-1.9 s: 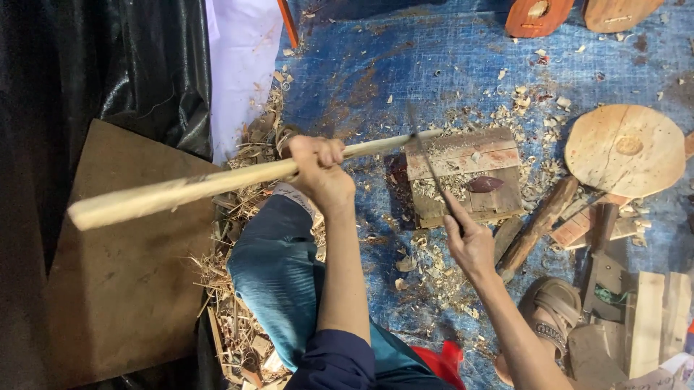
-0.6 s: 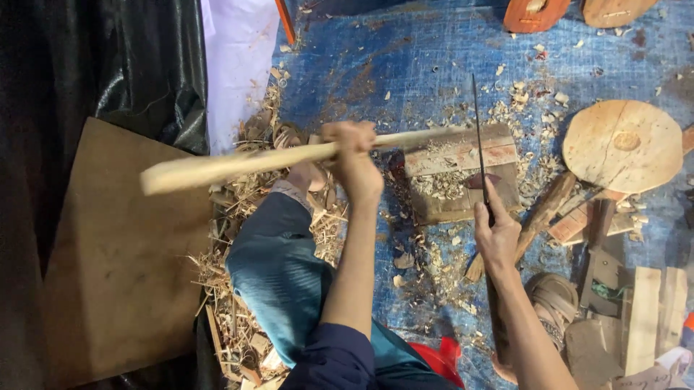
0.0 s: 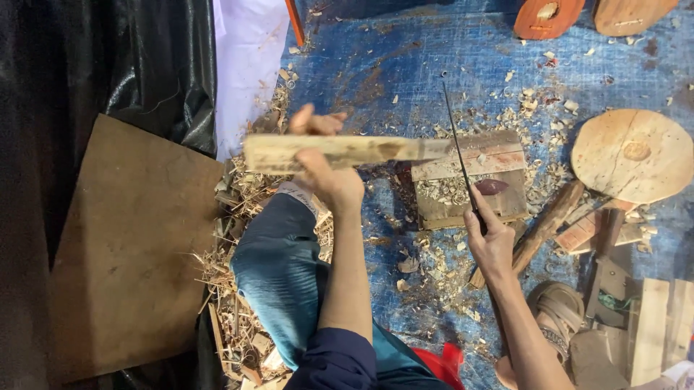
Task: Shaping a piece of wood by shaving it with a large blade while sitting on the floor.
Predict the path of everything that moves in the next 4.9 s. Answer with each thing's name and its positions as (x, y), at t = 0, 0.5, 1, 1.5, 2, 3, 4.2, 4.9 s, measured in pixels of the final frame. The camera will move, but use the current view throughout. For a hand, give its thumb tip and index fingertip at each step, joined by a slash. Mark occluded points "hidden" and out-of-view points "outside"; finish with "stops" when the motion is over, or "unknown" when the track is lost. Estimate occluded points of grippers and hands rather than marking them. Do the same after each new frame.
long pale wooden slat: (352, 151) (363, 144) (311, 103) (408, 170) (402, 213) (379, 236) (367, 242) (378, 240)
long-handled curved blade: (471, 195) (440, 192) (489, 187) (518, 184) (517, 176) (499, 185) (491, 192) (463, 200)
left hand: (295, 151)/(306, 105) (309, 144)/(326, 117) (351, 115)/(340, 96) (423, 100)/(427, 91) (440, 161)/(451, 151) (420, 195)/(421, 166) (404, 208)/(398, 187) (407, 217)/(409, 208)
right hand: (464, 210)/(465, 187) (438, 213)/(438, 187) (482, 199)/(488, 172) (505, 190)/(518, 165) (510, 189)/(517, 164) (499, 201)/(501, 176) (492, 207)/(491, 185) (470, 216)/(465, 197)

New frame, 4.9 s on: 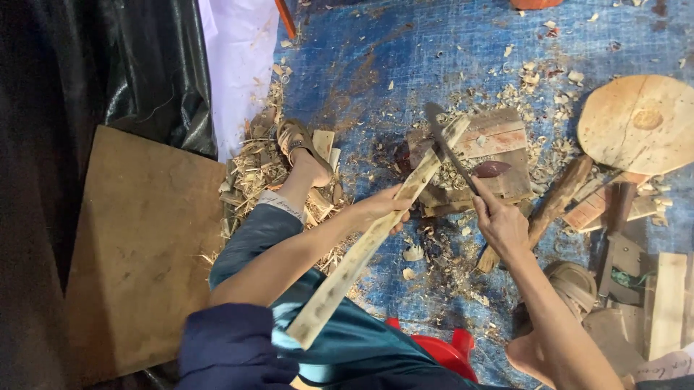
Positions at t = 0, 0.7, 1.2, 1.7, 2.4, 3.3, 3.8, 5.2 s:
long pale wooden slat: (383, 225) (355, 219) (361, 222) (367, 232) (391, 198) (362, 108) (338, 95) (333, 85)
long-handled curved blade: (468, 181) (451, 178) (457, 190) (487, 168) (499, 166) (456, 176) (427, 170) (450, 187)
left hand: (411, 201)/(414, 191) (376, 205)/(370, 178) (369, 211)/(384, 207) (382, 219)/(400, 202) (424, 186)/(419, 180) (383, 88)/(396, 106) (349, 77)/(366, 94) (344, 72)/(361, 81)
right hand: (476, 198)/(471, 178) (470, 195)/(456, 174) (483, 200)/(473, 180) (512, 188)/(498, 169) (506, 186)/(503, 168) (454, 198)/(454, 172) (433, 196)/(432, 171) (451, 209)/(453, 186)

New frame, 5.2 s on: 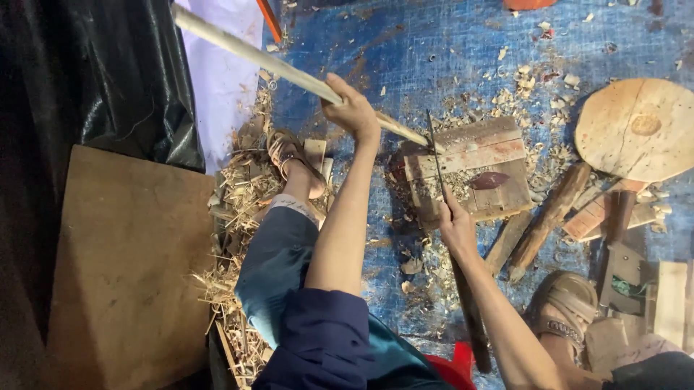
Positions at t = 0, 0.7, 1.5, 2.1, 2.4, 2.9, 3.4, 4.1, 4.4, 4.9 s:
long pale wooden slat: (320, 89) (322, 100) (324, 81) (317, 90) (318, 93) (315, 111) (309, 117) stops
long-handled curved blade: (442, 186) (438, 193) (457, 197) (458, 191) (420, 183) (432, 186) (418, 184) (434, 185) (442, 181) (426, 183)
left hand: (331, 76)/(349, 84) (332, 84)/(349, 93) (342, 76)/(335, 78) (341, 77)/(359, 87) (350, 73)/(356, 87) (329, 84)/(347, 114) (316, 87)/(335, 110) (317, 91)/(339, 116) (323, 85)/(341, 106) (317, 88)/(339, 110)
right hand: (444, 208)/(445, 185) (432, 211)/(434, 185) (460, 201)/(453, 209) (458, 206)/(461, 183) (421, 197)/(425, 170) (426, 198)/(429, 169) (416, 201)/(417, 172) (435, 204)/(433, 177) (442, 204)/(441, 177) (422, 199)/(427, 170)

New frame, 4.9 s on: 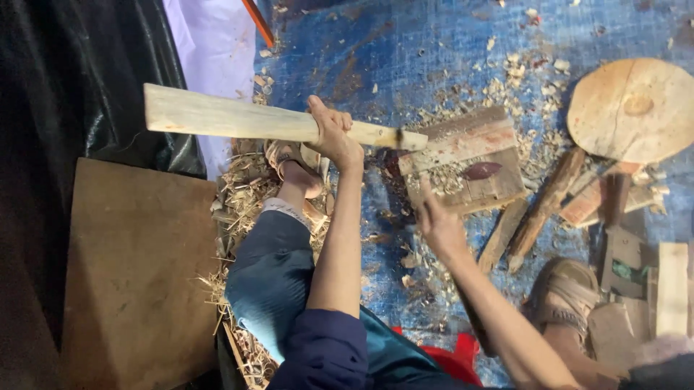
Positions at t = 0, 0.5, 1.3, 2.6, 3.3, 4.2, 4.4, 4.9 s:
long pale wooden slat: (297, 126) (300, 126) (303, 124) (299, 131) (298, 111) (320, 128) stops
long-handled curved blade: (421, 186) (401, 187) (415, 189) (420, 190) (435, 179) (346, 181) (394, 172) (352, 186)
left hand: (307, 100)/(330, 120) (312, 100)/(333, 123) (316, 99)/(333, 114) (306, 105)/(328, 126) (308, 87)/(331, 112) (206, 91)/(249, 99) (206, 92)/(249, 102) (218, 92)/(254, 95)
right hand: (418, 203)/(421, 174) (401, 210)/(398, 180) (417, 205)/(417, 178) (420, 210)/(420, 181) (440, 201)/(439, 175) (365, 224)/(353, 194) (397, 209)/(392, 174) (372, 227)/(365, 196)

